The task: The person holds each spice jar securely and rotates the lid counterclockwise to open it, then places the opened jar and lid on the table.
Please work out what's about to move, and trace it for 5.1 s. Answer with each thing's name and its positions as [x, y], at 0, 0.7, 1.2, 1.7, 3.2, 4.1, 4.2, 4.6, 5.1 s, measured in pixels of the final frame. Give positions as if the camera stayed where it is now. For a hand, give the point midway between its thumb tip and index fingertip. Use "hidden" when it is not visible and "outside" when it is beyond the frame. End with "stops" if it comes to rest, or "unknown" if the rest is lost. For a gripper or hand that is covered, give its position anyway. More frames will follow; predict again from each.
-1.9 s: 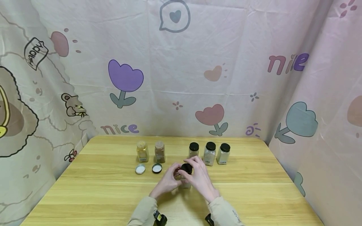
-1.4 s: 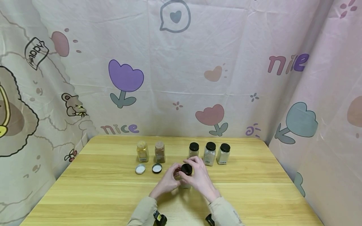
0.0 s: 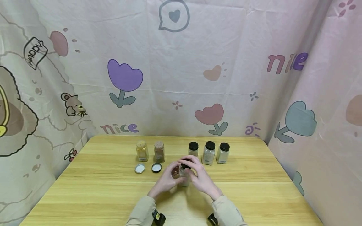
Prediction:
glass jar of pale gray spice: [184, 176] [180, 169] [178, 160] [177, 156] [176, 151] stops
black lid with white liner: [186, 164] [187, 164] [186, 166] [186, 168] [183, 168] [178, 168] [178, 167] stops
left hand: [183, 175] [177, 166] [173, 158] [173, 153] [167, 154] [163, 157] stops

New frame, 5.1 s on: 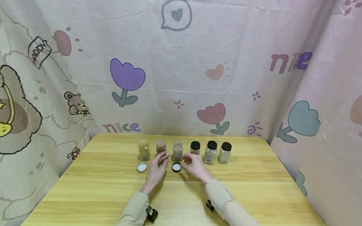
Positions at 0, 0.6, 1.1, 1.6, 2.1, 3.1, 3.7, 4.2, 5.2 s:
black-lidded jar of brownish spice: [195, 149] [195, 149] [195, 151] [193, 152] [192, 156] [189, 172] [186, 175] stops
left hand: [163, 158] [164, 157] [164, 157] [164, 158] [166, 160] [181, 162] [187, 166] stops
right hand: [177, 163] [186, 146] [191, 146] [191, 151] [190, 156] [184, 175] [182, 177] stops

